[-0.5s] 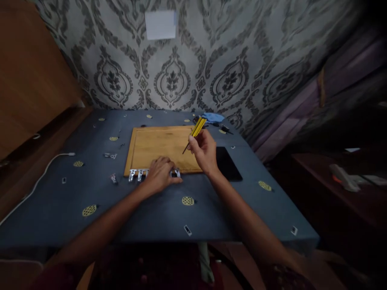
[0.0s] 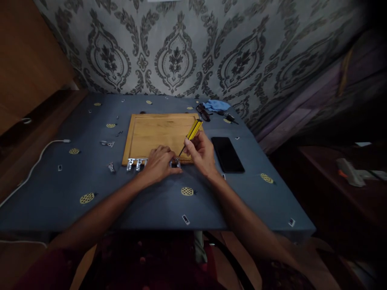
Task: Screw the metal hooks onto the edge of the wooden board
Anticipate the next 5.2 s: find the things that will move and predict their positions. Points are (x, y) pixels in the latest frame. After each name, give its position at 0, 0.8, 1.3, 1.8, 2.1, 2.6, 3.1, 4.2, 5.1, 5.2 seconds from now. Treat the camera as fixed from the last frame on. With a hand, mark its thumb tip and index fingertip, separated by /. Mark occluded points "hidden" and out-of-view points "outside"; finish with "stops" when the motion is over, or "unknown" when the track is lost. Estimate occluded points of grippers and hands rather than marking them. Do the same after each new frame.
yellow and black screwdriver: (190, 137) (187, 139) (187, 144) (186, 144) (186, 145) (188, 146) (191, 145) (190, 145) (184, 144) (183, 144)
right hand: (184, 139)/(188, 142) (180, 143)/(184, 145) (184, 143)/(181, 140) (179, 146)/(182, 139) (179, 147)/(183, 143) (181, 145)/(187, 144) (184, 144)/(193, 145) (182, 145)/(192, 146) (176, 149)/(180, 144) (176, 149)/(181, 145)

